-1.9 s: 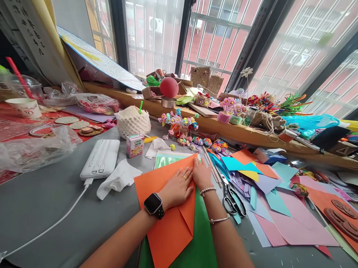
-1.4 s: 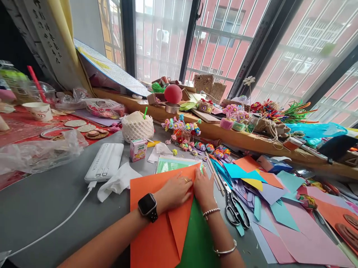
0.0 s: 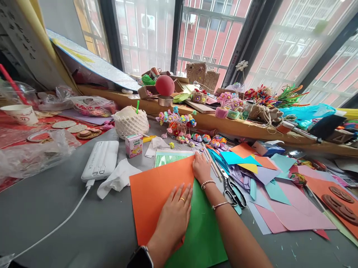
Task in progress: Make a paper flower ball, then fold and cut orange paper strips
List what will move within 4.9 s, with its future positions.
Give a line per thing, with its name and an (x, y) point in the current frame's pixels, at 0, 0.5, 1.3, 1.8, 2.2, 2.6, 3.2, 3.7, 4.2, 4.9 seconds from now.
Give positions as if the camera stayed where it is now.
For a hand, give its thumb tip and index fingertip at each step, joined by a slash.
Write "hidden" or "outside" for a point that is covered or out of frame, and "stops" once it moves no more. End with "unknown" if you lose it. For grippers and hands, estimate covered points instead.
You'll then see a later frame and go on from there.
left hand: (191, 205)/(194, 190) (188, 238)/(194, 211) (202, 170)/(196, 159) (202, 161)/(197, 154) (201, 155)/(201, 162) (202, 155)/(201, 161) (202, 156)/(201, 163) (202, 155)/(202, 163) (197, 149)/(202, 154) (200, 151)/(202, 159)
right hand: (195, 160)/(195, 152) (196, 160)/(196, 153) (194, 161)/(195, 153) (194, 172)/(192, 162) (195, 175)/(192, 166) (191, 200)/(183, 187) (190, 246)/(178, 227) (197, 243)/(182, 231) (193, 176)/(192, 168) (193, 218)/(183, 201)

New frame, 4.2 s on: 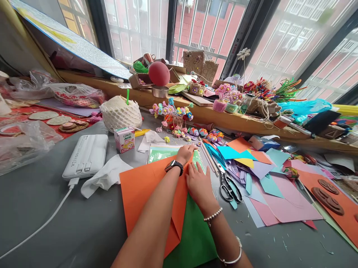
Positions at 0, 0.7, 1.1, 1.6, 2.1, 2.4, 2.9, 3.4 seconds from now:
folded orange paper sheet: (152, 199) (153, 199) (153, 199) (159, 196) (162, 198) (161, 198) (163, 198) (183, 190)
left hand: (194, 144)/(199, 148) (196, 146)/(199, 153) (195, 144)/(198, 150) (191, 146)/(190, 149) (183, 154)/(182, 152) (181, 155)/(178, 153) (184, 156)/(181, 154) (180, 150)/(178, 150)
right hand: (189, 171)/(188, 163) (190, 215)/(179, 197) (183, 246)/(171, 227) (186, 249)/(173, 235) unknown

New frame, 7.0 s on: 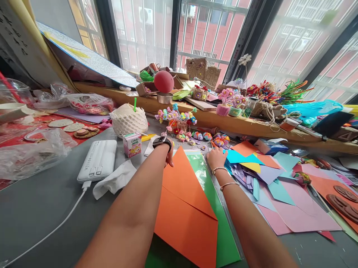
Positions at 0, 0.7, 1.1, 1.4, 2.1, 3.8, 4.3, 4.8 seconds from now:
folded orange paper sheet: (185, 207) (185, 207) (185, 206) (185, 206) (185, 203) (179, 196) (176, 199) (175, 199)
small pink patterned ruler: hidden hidden (212, 137) (212, 137) (208, 138) (183, 148) (188, 149) (191, 154)
right hand: (211, 152)/(211, 152) (212, 151)/(213, 150) (214, 145)/(215, 147) (213, 145)/(216, 145) (206, 145)/(211, 144) (188, 148)/(186, 151) (193, 150)/(189, 150) (191, 154)/(189, 155)

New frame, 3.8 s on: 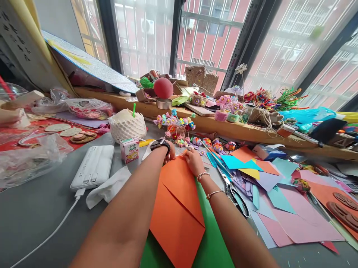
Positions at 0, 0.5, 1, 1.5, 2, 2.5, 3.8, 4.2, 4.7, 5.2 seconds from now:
folded orange paper sheet: (177, 205) (174, 207) (173, 208) (173, 208) (174, 208) (172, 208) (172, 206) (172, 205) (144, 201) (144, 203)
small pink patterned ruler: (182, 153) (187, 154) (190, 160) (192, 162) (193, 165) (196, 174) (212, 213) (213, 222) (193, 197) (196, 177)
left hand: (178, 155)/(174, 155) (180, 151)/(176, 153) (180, 150)/(177, 152) (180, 151)/(177, 153) (180, 151)/(178, 153) (180, 151)/(178, 154) (179, 151)/(178, 154) (180, 151)/(178, 154) (184, 157)/(182, 160) (184, 157)/(182, 160)
right hand: (187, 154)/(185, 156) (192, 156)/(188, 156) (190, 159)/(188, 160) (191, 163)/(188, 163) (193, 166)/(191, 170) (194, 175)/(193, 178) (205, 222)/(197, 220) (207, 230)/(199, 231) (189, 192)/(187, 194) (194, 174)/(194, 177)

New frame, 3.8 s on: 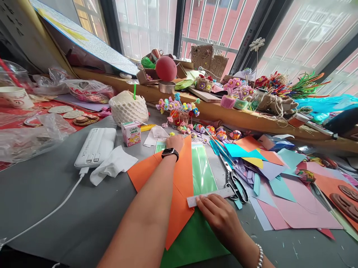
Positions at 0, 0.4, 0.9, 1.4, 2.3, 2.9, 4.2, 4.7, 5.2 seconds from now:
folded orange paper sheet: (172, 189) (172, 188) (146, 183) (146, 185) (144, 184) (148, 177) (175, 167) (170, 185) (184, 178)
small pink patterned ruler: (210, 197) (211, 205) (193, 181) (197, 164) (195, 144) (198, 146) stops
left hand: (181, 138)/(179, 141) (181, 138)/(179, 141) (185, 144)/(183, 147) (185, 143)/(183, 147) (185, 144)/(183, 147) (193, 136)/(190, 139) (176, 141)/(174, 143) (181, 146)/(176, 148) (178, 144)/(173, 147)
right hand: (203, 205)/(196, 202) (205, 212)/(197, 212) (189, 177)/(187, 179) (194, 161)/(195, 164) (203, 146)/(201, 148) (200, 144)/(199, 146) (205, 144)/(205, 145) (195, 155)/(194, 158) (201, 163)/(202, 167)

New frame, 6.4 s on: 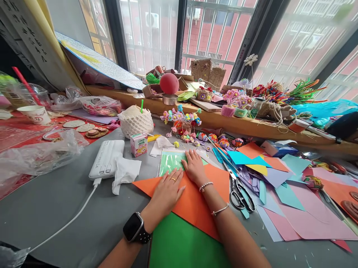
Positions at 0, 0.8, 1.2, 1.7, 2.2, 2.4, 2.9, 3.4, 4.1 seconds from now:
folded orange paper sheet: (191, 199) (190, 196) (191, 194) (193, 194) (184, 195) stops
small pink patterned ruler: (202, 155) (202, 155) (202, 155) (202, 155) (201, 152) (201, 152) (208, 150) (196, 157) (192, 176)
left hand: (184, 186)/(185, 173) (154, 201)/(139, 183) (161, 194)/(142, 179) (194, 195)/(189, 175) (187, 192)/(176, 174) (195, 189)/(188, 171) (195, 182)/(186, 167) (193, 160)/(190, 163) (192, 157)/(194, 154)
right hand: (183, 160)/(185, 152) (183, 160)/(186, 152) (183, 160)/(186, 153) (183, 160)/(186, 152) (201, 155)/(201, 154) (203, 153)/(200, 154) (212, 139)/(210, 136) (209, 146)/(209, 143) (202, 162)/(202, 166)

